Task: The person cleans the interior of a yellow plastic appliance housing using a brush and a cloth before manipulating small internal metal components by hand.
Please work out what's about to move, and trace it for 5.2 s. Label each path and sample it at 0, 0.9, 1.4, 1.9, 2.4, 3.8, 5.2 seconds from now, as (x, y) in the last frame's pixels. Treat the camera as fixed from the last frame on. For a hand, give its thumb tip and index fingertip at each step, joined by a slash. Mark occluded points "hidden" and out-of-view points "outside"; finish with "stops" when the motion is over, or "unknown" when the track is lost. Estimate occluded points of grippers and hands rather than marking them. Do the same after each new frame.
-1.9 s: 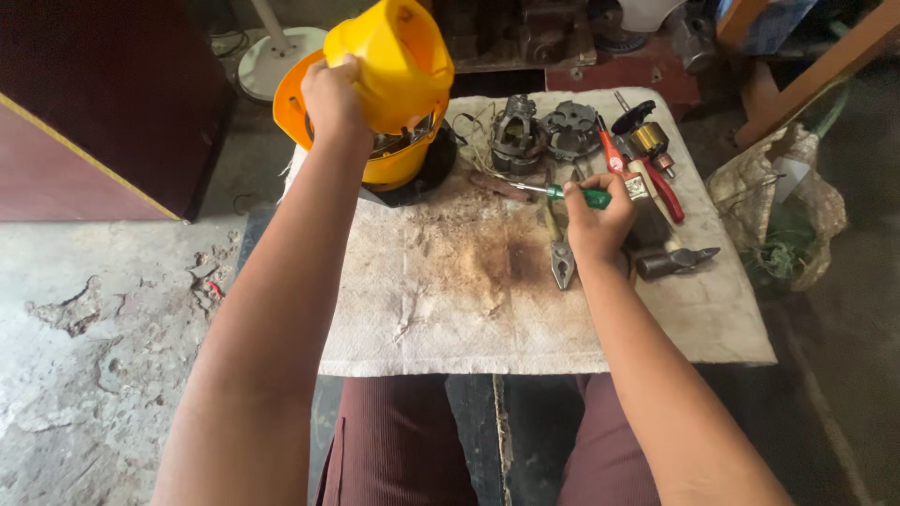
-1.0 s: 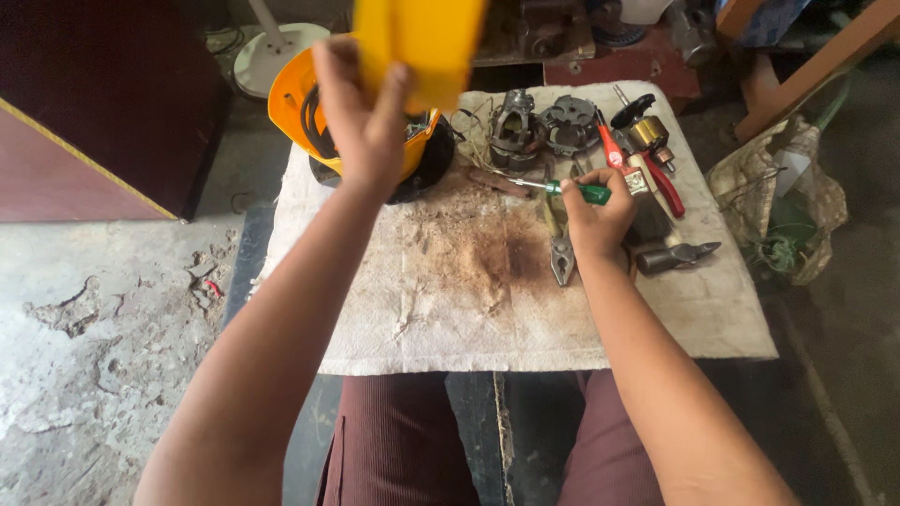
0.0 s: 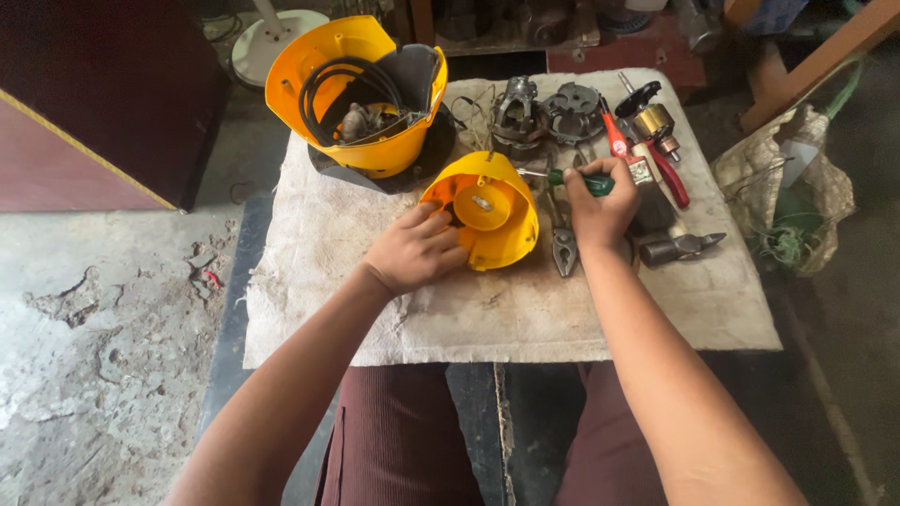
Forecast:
small yellow plastic housing: (482, 211) (466, 170) (477, 163) stops
green-handled screwdriver: (568, 179) (567, 179) (579, 174) (582, 174) (583, 167) (587, 165) (604, 171)
small dark metal part: hidden hidden hidden hidden (479, 120) (505, 147) (502, 156)
left hand: (452, 255)/(453, 252) (467, 175)/(457, 165) (464, 181)/(453, 146) (464, 189)/(459, 143) (466, 118)/(482, 87) (507, 156)/(499, 140) (501, 161)/(486, 149)
right hand: (569, 170)/(586, 173) (569, 170)/(585, 175) (583, 162)/(607, 172) (580, 163)/(604, 171) (576, 168)/(612, 155) (573, 162)/(600, 154) (572, 165)/(589, 162)

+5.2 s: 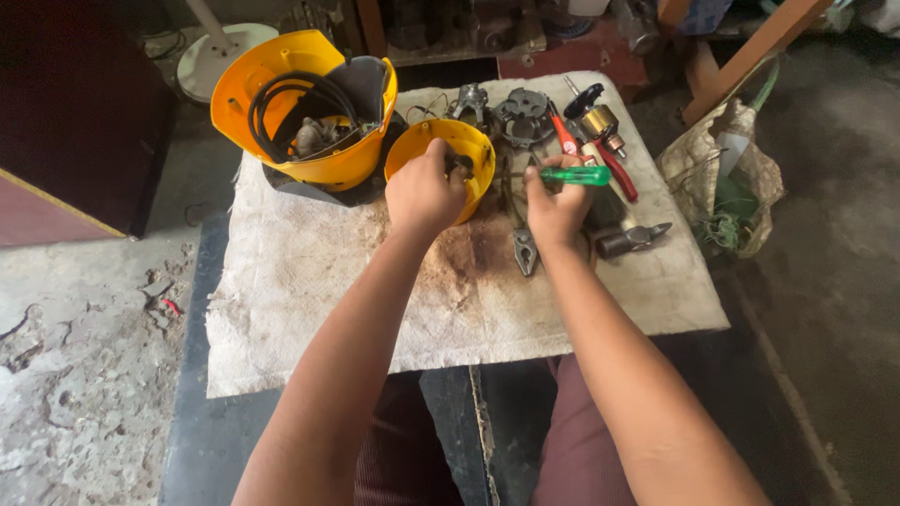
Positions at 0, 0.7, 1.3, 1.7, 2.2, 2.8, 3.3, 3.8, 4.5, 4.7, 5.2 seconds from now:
green-handled screwdriver: (560, 174) (541, 178) (549, 177) (538, 180) (541, 181) (543, 179) (543, 181) (546, 181) (550, 183) (548, 181) (545, 198)
right hand: (529, 171)/(545, 167) (514, 175)/(529, 171) (519, 174)/(535, 172) (510, 180)/(524, 175) (513, 181)/(527, 178) (515, 178)/(531, 175) (515, 179)/(530, 174) (519, 181)/(534, 176) (523, 183)/(537, 181) (518, 178)/(532, 177) (515, 188)/(529, 193)

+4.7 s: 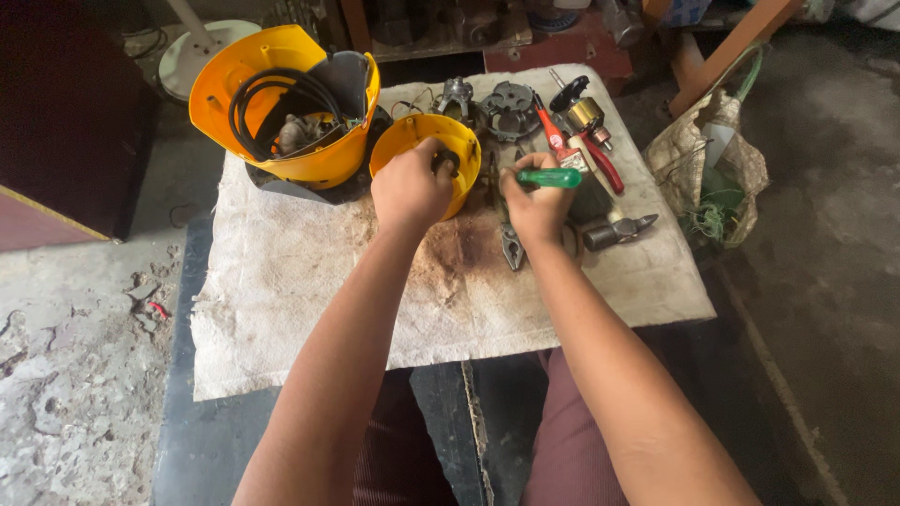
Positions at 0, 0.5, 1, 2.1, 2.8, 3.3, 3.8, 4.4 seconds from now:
green-handled screwdriver: (534, 176) (532, 192) (530, 192) (522, 187) (528, 197) (525, 199) (528, 203) (523, 197)
right hand: (505, 173)/(519, 171) (502, 183)/(516, 188) (496, 188)/(514, 189) (474, 203)/(490, 200) (483, 216)/(499, 213) (479, 199)/(493, 198) (479, 227)/(499, 219) (481, 203)/(494, 200)

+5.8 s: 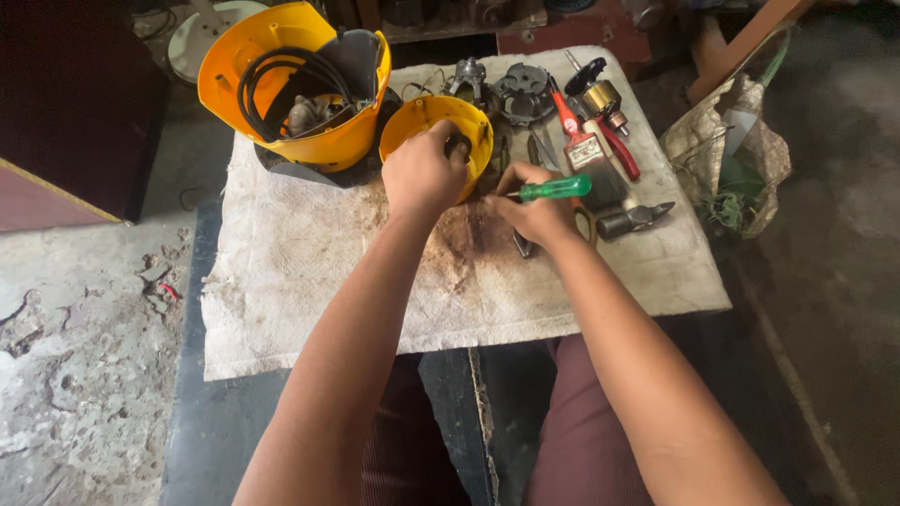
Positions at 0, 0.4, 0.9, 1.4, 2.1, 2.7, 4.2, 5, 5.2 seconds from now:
green-handled screwdriver: (539, 191) (540, 195) (551, 171) (546, 172) (553, 180) (556, 174) (542, 189) stops
left hand: (462, 148)/(453, 132) (461, 149)/(452, 133) (462, 150)/(452, 136) (464, 155)/(455, 148) stops
right hand: (488, 204)/(504, 197) (497, 189)/(510, 183) (503, 177)/(517, 174) (504, 182)/(516, 178) (500, 194)/(516, 187) (508, 181)/(522, 178) (498, 190)/(509, 185) (489, 209)/(503, 201) (485, 206)/(497, 197)

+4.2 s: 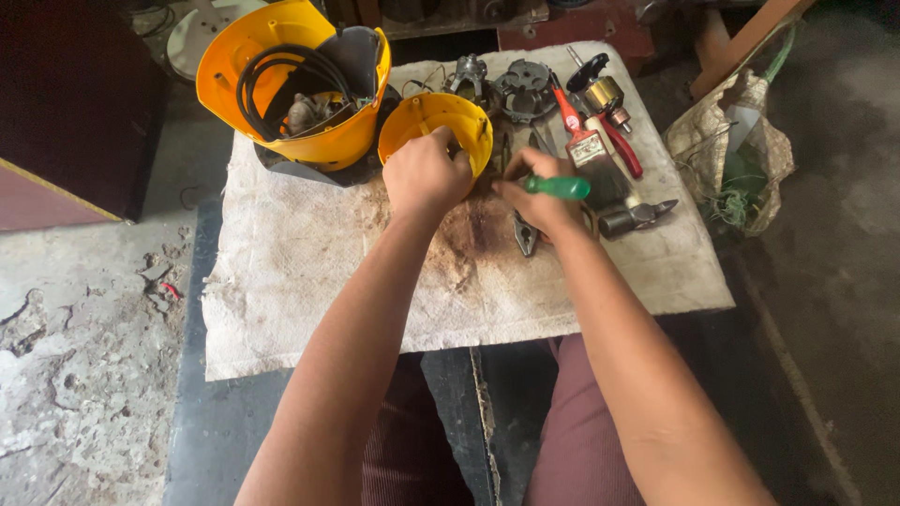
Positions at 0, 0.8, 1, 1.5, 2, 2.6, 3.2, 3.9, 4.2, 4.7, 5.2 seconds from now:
small yellow plastic housing: (436, 146) (436, 146) (436, 146) (436, 146) (436, 146) (436, 146) (438, 127) (425, 145) (429, 141) (428, 136) (423, 136)
green-handled screwdriver: (541, 186) (536, 193) (537, 190) (535, 191) (534, 187) (571, 174) (583, 168) (504, 154) stops
orange-handled paintbrush: (584, 142) (584, 142) (584, 142) (584, 142) (584, 142) (584, 142) (584, 142) (584, 142) (584, 142) (584, 142) (556, 136)
small dark metal part: (454, 148) (454, 149) (454, 149) (456, 149) (360, 35) hidden hidden hidden hidden hidden hidden
left hand: (461, 156)/(449, 146) (460, 156)/(450, 145) (459, 156)/(449, 146) (466, 153)/(453, 146) (368, 40)/(358, 23) (443, 215)/(441, 172) (414, 147)/(406, 131) (370, 157)/(377, 144) (382, 161)/(363, 137) (385, 174)/(379, 128) (423, 195)/(363, 123)
right hand: (497, 187)/(509, 182) (489, 206)/(502, 197) (484, 202)/(497, 194) (489, 192)/(504, 183) (489, 190)/(501, 179) (509, 165)/(522, 161) (530, 148)/(545, 151) (506, 174)/(533, 128) (506, 168)/(510, 163) (536, 155)/(540, 141) (568, 165)/(584, 110)

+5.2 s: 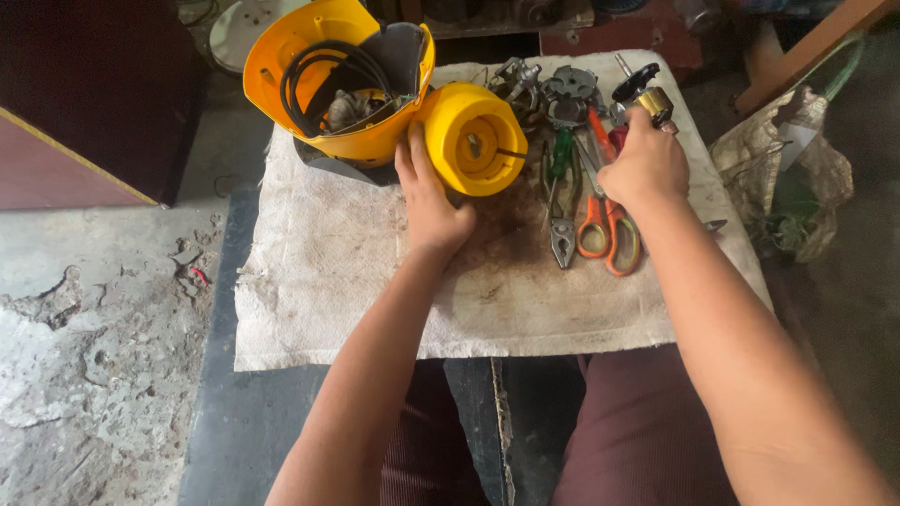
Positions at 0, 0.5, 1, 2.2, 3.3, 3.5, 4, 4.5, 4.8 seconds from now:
small yellow plastic housing: (471, 139) (474, 142) (477, 155) (479, 161) (483, 158) (482, 158) (482, 155) (489, 173) (491, 173)
orange-handled paintbrush: (607, 146) (633, 103) (524, 148) (516, 143) (531, 94) (517, 131) (511, 205) (529, 154) (535, 151)
left hand: (464, 198)/(411, 123) (494, 191)/(414, 134) (500, 201)/(432, 128) (502, 208)/(437, 133) (503, 209)/(435, 133) (501, 209)/(435, 133) (502, 201)/(430, 134) (507, 207)/(443, 136) (509, 208)/(445, 134)
right hand: (614, 176)/(635, 120) (640, 114)/(626, 95) (491, 148)/(502, 141) (517, 147)/(514, 147) (515, 110)/(518, 102) (511, 144)/(499, 139) (511, 219)/(506, 220) (505, 165)/(500, 162) (504, 163)/(503, 160)

